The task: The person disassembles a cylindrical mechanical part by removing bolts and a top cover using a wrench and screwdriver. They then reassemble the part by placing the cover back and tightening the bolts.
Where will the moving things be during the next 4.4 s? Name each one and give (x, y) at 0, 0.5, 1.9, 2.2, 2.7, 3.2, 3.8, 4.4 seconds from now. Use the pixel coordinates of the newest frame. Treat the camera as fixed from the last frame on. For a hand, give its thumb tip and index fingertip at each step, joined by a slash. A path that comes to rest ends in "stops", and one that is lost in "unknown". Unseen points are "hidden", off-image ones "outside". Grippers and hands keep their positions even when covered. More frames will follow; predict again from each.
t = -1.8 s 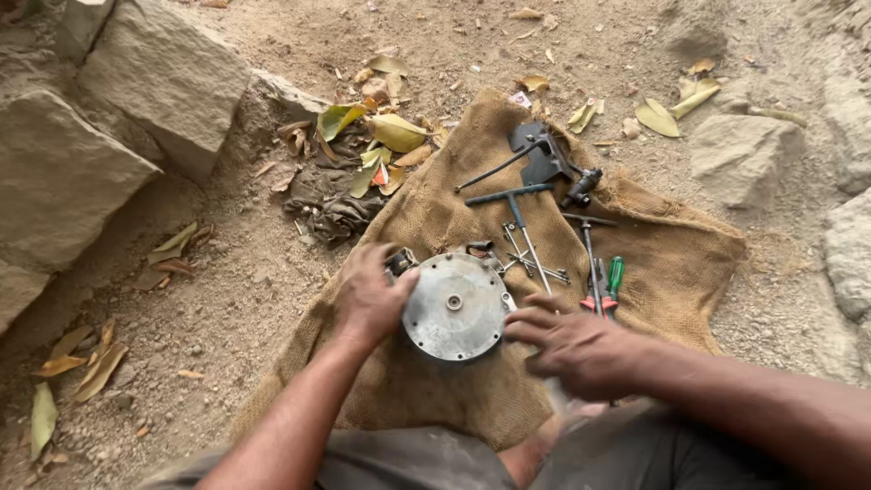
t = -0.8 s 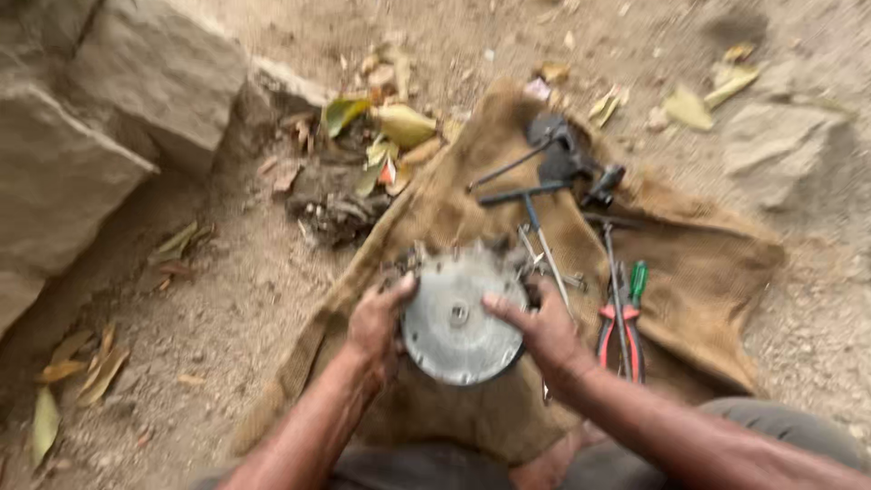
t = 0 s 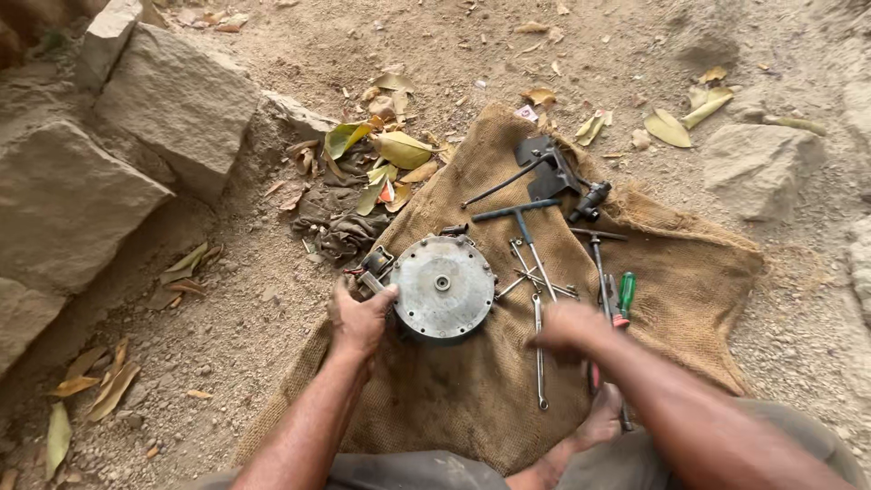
silver ring wrench: (539, 353) (552, 309) (522, 269) (621, 197) (671, 258) (677, 286) (675, 294) (684, 295)
left hand: (397, 287)/(339, 275) (397, 288)/(366, 262) (369, 280)/(365, 272) (468, 284)/(465, 275) (504, 268)/(478, 267) (500, 262)/(479, 261) (507, 258)/(478, 264) (494, 257)/(478, 269)
right hand: (525, 345)/(559, 346) (550, 297)/(553, 300) (523, 265)/(549, 263) (582, 208)/(600, 234) (620, 265)/(643, 283) (603, 286)/(635, 304) (603, 294)/(630, 309) (604, 295)/(626, 308)

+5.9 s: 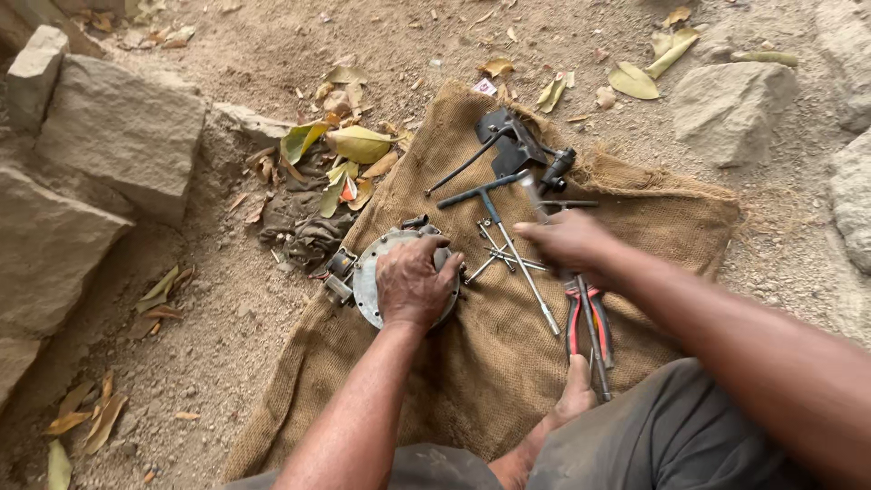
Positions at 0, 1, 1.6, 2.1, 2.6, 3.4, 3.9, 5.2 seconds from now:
cylindrical metal mechanical part: (400, 280) (398, 278) (395, 274) (395, 275) (392, 281) (354, 306) stops
silver ring wrench: (538, 207) (476, 253) (476, 270) (472, 280) (470, 282) (446, 287) (438, 300) (427, 343)
left hand: (462, 257)/(446, 247) (439, 244)/(434, 240) (436, 244)/(435, 240) (437, 242)/(428, 240) (436, 248)/(428, 245) (341, 292)/(334, 303) (336, 297)/(333, 312) (344, 282)/(336, 296)
right hand: (517, 230)/(537, 248) (464, 246)/(461, 257) (465, 255)/(453, 263) (459, 261)/(453, 270) (458, 258)/(451, 267) (439, 273)/(432, 277) (440, 298)/(429, 291) (422, 330)/(413, 291)

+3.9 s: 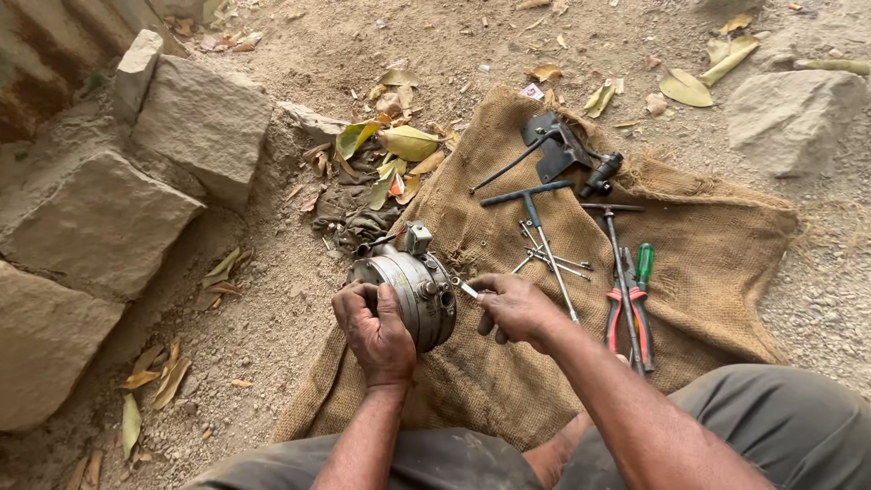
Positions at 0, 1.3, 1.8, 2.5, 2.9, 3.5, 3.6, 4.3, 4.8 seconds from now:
silver ring wrench: (479, 297) (465, 338) (500, 326) stops
left hand: (385, 286)/(381, 300) (393, 272)/(384, 286) (392, 275)/(380, 293) (396, 280)/(381, 304) (403, 277)/(390, 300) (419, 261)/(413, 279) (415, 260)/(410, 273) (410, 273)/(391, 273) (412, 276)/(392, 278)
right hand: (481, 295)/(470, 288) (462, 325)/(454, 287) (481, 312)/(456, 282) (476, 314)/(455, 278) (478, 319)/(457, 283) (473, 311)/(460, 280) (472, 310)/(458, 281) stops

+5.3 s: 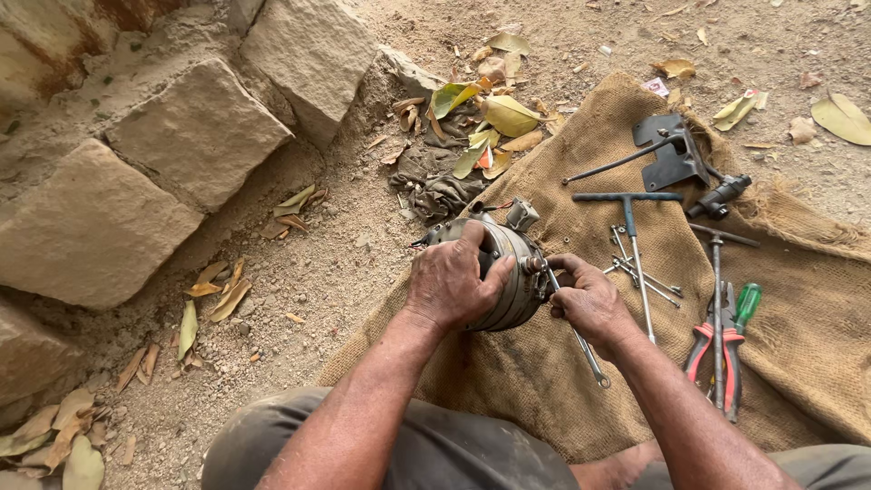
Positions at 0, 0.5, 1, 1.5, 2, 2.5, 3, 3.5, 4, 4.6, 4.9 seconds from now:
silver ring wrench: (574, 324) (580, 326) (580, 326) (580, 327) (581, 324) (575, 330) (573, 337) (580, 343) (543, 338) stops
long thin bolt: hidden hidden hidden hidden (483, 242) (556, 226) (547, 226) (548, 231) (566, 243) stops
left hand: (507, 251)/(482, 244) (507, 247)/(481, 250) (506, 241)/(483, 254) (496, 232)/(478, 260) (450, 207)/(446, 236) (510, 217)/(500, 230) (507, 219)/(493, 232) (517, 221)/(503, 229) (529, 228)/(512, 242) stops
right hand: (557, 303)/(541, 271) (560, 305)/(542, 272) (560, 303)/(541, 271) (558, 301)/(542, 269) (558, 299)/(546, 270) (546, 299)/(530, 274) (550, 292)/(538, 277) (591, 282)/(589, 275) (619, 235)/(612, 234) (613, 248)/(607, 236) (609, 247)/(605, 236)

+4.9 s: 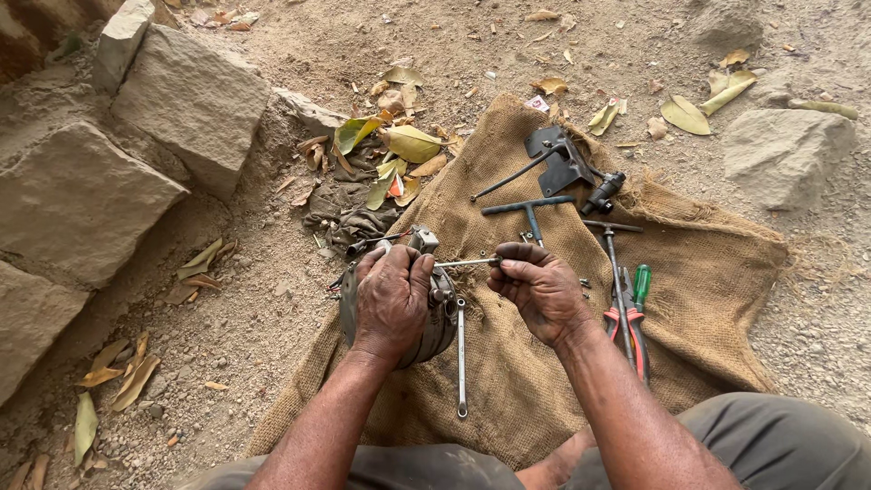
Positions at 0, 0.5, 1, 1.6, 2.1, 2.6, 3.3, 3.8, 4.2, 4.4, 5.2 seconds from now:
long thin bolt: (465, 263) (464, 261) (469, 261) (463, 266) (460, 265) (457, 262) (456, 264) (457, 276) (449, 274) stops
left hand: (428, 255)/(419, 271) (430, 256)/(419, 272) (434, 259)/(424, 269) (429, 254)/(414, 281) (421, 251)/(411, 285) (413, 242)/(410, 276) (416, 243)/(408, 273) (428, 246)/(419, 269) (442, 281)/(434, 277) (443, 280)/(434, 280) (450, 276)/(437, 279)
right hand: (507, 260)/(503, 251) (506, 260)/(500, 252) (508, 257)/(500, 251) (502, 257)/(495, 259) (505, 260)/(500, 251) (501, 264)/(499, 250) (494, 267)/(494, 257) (490, 270)/(487, 265) (491, 271)/(487, 262) (489, 272)/(486, 262) (484, 277)/(482, 264)

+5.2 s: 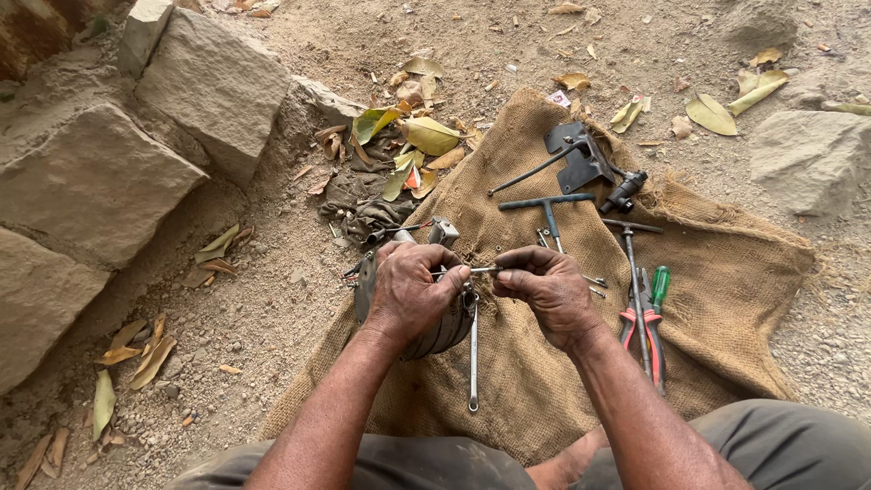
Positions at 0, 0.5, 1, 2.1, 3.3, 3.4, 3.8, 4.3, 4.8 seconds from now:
long thin bolt: (468, 271) (468, 272) (469, 272) (468, 275) (466, 278) (467, 277) (466, 275) (482, 258) (590, 196)
left hand: (469, 271)/(455, 274) (469, 273)/(456, 273) (468, 273)/(454, 275) (466, 275)/(454, 278) (468, 278)/(455, 279) (468, 278)/(455, 279) (465, 277)/(453, 280) (458, 265)/(454, 255) (420, 266)/(375, 233)
right hand: (503, 273)/(501, 261) (502, 272)/(497, 264) (504, 276)/(499, 261) (501, 282)/(496, 267) (495, 271)/(498, 287) (496, 267)/(497, 289) (489, 276)/(490, 287) (529, 240)/(519, 277) (475, 340)/(496, 328)

